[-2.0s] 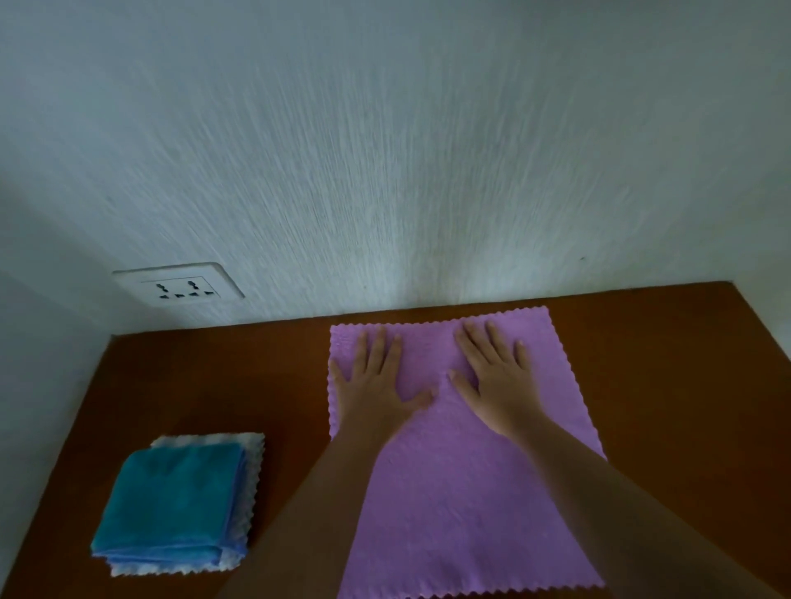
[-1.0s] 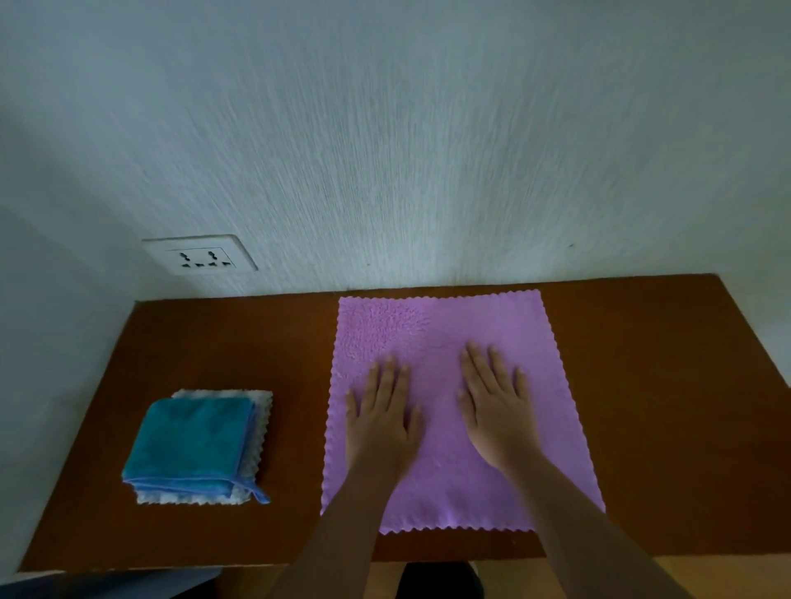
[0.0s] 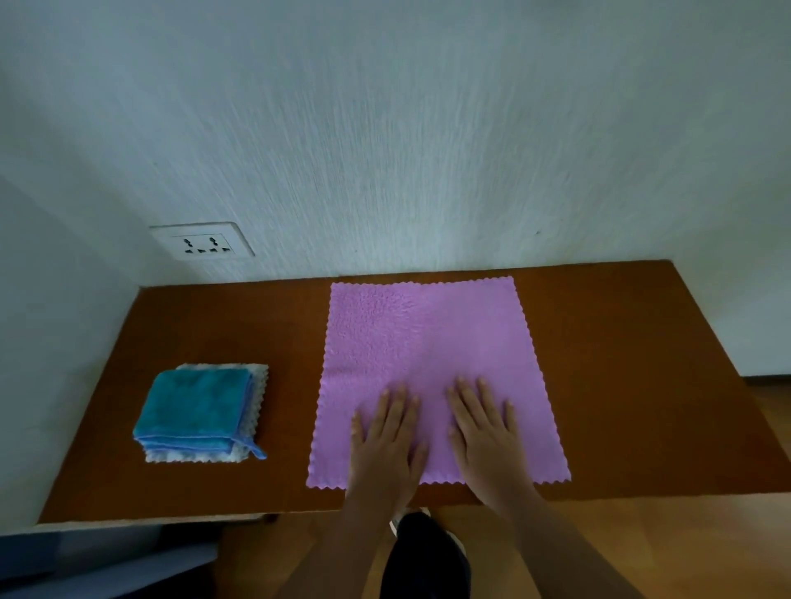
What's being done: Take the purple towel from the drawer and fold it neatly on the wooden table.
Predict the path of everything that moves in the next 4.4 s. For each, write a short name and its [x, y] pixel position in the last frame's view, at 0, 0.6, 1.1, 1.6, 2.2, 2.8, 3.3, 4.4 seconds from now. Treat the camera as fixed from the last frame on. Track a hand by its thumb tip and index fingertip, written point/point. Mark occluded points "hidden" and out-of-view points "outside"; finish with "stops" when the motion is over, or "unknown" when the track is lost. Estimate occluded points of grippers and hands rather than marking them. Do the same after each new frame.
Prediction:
purple towel: [430, 373] [432, 374] [433, 393] [436, 407] [438, 398] [436, 374] [434, 379] [433, 370]
left hand: [421, 430]/[409, 396] [420, 485]/[416, 431] [412, 511]/[410, 495] [372, 487]/[374, 473] [352, 369]/[339, 374] [355, 319]/[346, 323] [332, 343]/[321, 339] [418, 396]/[411, 361]
right hand: [447, 417]/[451, 392] [434, 478]/[447, 439] [466, 536]/[451, 475] [516, 475]/[502, 465] [524, 363]/[520, 358] [511, 318]/[510, 319] [522, 337]/[528, 333] [424, 406]/[424, 354]

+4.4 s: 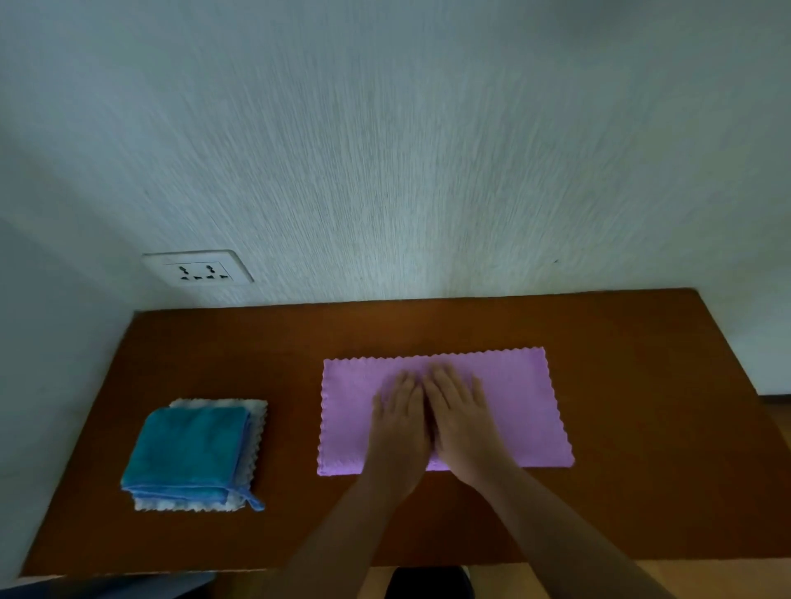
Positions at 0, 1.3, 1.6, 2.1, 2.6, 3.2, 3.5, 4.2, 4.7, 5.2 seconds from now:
left hand: [426, 435]/[418, 396] [390, 389]/[371, 380] [344, 366]/[325, 343] [328, 356]/[333, 356] [340, 347]/[343, 351] [353, 375]/[349, 359] [391, 392]/[378, 364] [362, 349]/[363, 332] [373, 362]/[363, 353] [373, 357]/[366, 358]
right hand: [433, 446]/[433, 389] [421, 384]/[433, 371] [418, 384]/[431, 370] [391, 387]/[403, 368] [399, 387]/[408, 367] [399, 396]/[403, 360] [401, 396]/[406, 371] [471, 357]/[472, 340] [385, 363]/[389, 349] [378, 359]/[387, 356]

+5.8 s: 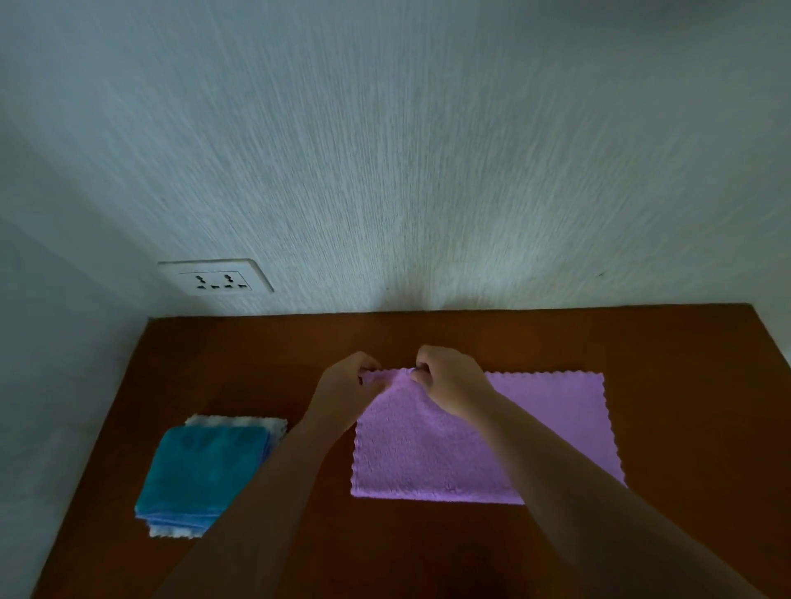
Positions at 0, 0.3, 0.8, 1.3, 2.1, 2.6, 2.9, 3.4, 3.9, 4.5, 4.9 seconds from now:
left hand: [384, 373]/[378, 365] [379, 363]/[372, 367] [375, 395]/[352, 382] [425, 437]/[388, 398] [368, 452]/[358, 450] [354, 447]/[347, 458] [357, 441]/[347, 455] [410, 447]/[393, 392] [424, 419]/[400, 386] [467, 412]/[440, 384] [496, 430]/[477, 386]
right hand: [411, 361]/[416, 364] [412, 361]/[417, 363] [415, 355]/[415, 354] [407, 357]/[412, 354] [367, 375]/[373, 369] [367, 361]/[374, 363] [368, 357]/[375, 347] [400, 429]/[396, 387] [488, 369]/[503, 356] [497, 397]/[507, 380] [527, 403]/[555, 356]

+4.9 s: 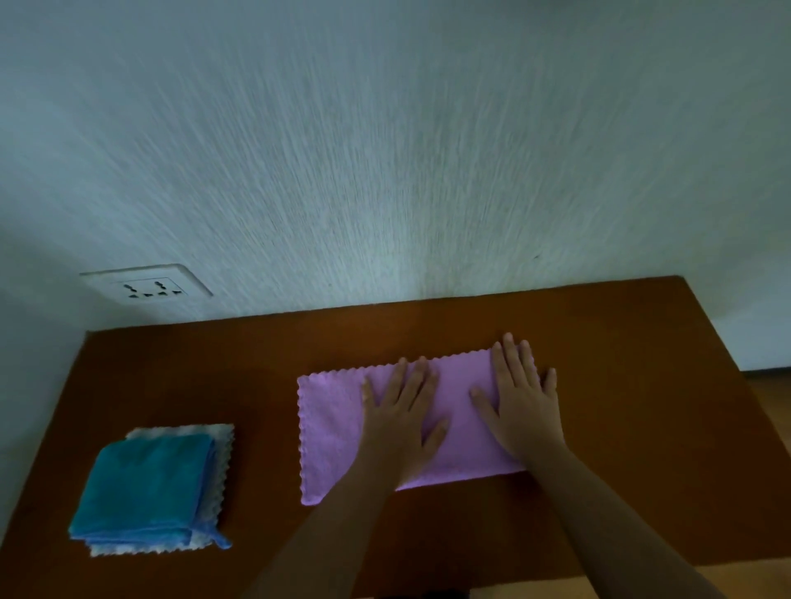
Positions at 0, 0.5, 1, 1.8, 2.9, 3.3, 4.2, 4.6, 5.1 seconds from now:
purple towel: [426, 420] [426, 420] [426, 420] [420, 431] [418, 493] [416, 502] [416, 460] [435, 477] [448, 483]
left hand: [444, 417]/[428, 375] [421, 412]/[400, 380] [406, 421]/[392, 402] outside/[471, 543] [405, 560]/[404, 546] [372, 496]/[378, 493] [396, 433]/[376, 373] [475, 440]/[468, 421] [477, 430]/[482, 411]
right hand: [469, 388]/[498, 340] [431, 417]/[441, 374] [458, 401]/[475, 382] [475, 507]/[463, 454] [476, 567]/[475, 549] [463, 503]/[459, 483] [452, 416]/[446, 410] [463, 438]/[459, 440] [478, 444]/[482, 431]

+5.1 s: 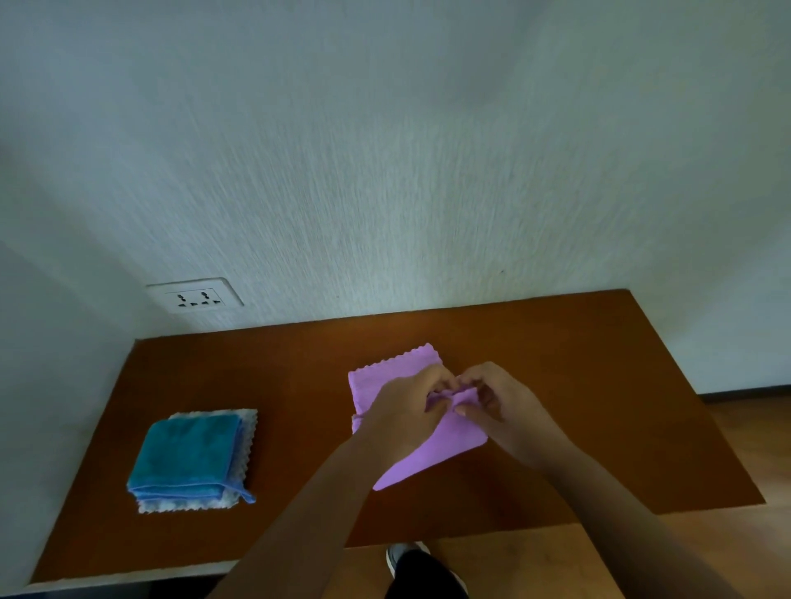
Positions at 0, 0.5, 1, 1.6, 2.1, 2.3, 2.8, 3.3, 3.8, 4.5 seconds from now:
purple towel: [426, 422] [418, 423] [416, 423] [411, 427] [406, 420] [407, 412] [402, 403] [401, 401] [404, 402] [398, 395]
left hand: [450, 391]/[455, 379] [458, 397]/[460, 389] [454, 401]/[454, 396] [424, 438]/[413, 428] [383, 408]/[376, 425] [372, 382]/[373, 394] [367, 378]/[359, 371] [358, 375]/[338, 371] [427, 418]/[421, 369] [414, 380]/[400, 355]
right hand: [451, 401]/[453, 389] [457, 398]/[461, 400] [460, 410]/[461, 407] [456, 402]/[454, 401] [447, 383]/[450, 386] [440, 367]/[443, 369] [429, 350]/[435, 355] [426, 347]/[436, 340] [427, 346]/[446, 345] [417, 394]/[415, 390]

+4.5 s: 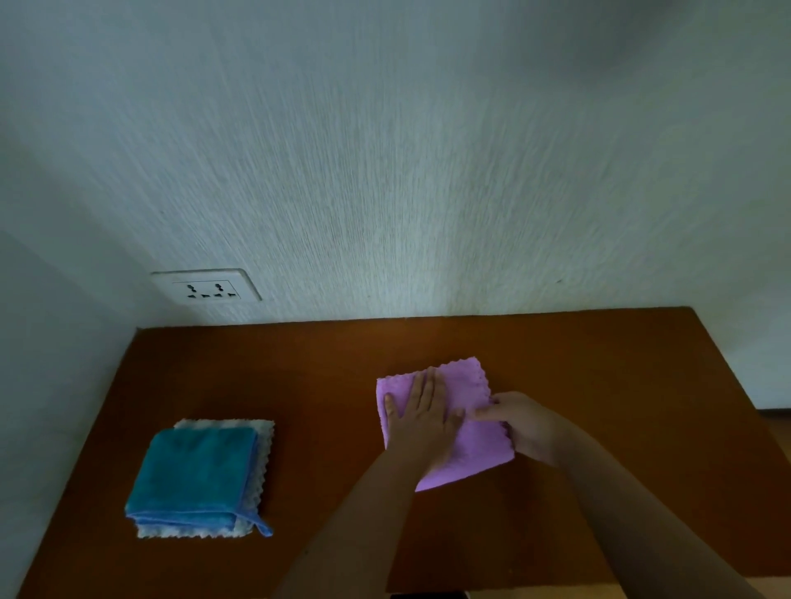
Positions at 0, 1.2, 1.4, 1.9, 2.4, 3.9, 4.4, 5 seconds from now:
purple towel: [442, 422] [452, 426] [451, 424] [451, 424] [451, 424] [451, 424] [456, 435] [454, 313]
left hand: [463, 406]/[437, 367] [471, 409]/[451, 391] [472, 404]/[453, 392] [479, 419]/[457, 386] [480, 418]/[459, 383] [417, 412]/[406, 393] [411, 403]/[401, 369] [410, 315]/[411, 298]
right hand: [461, 419]/[454, 411] [486, 414]/[477, 423] [483, 383]/[489, 405] [491, 378]/[488, 393] [477, 360]/[483, 370] [461, 385]/[461, 359] [475, 406]/[472, 367] [486, 311]/[479, 292]

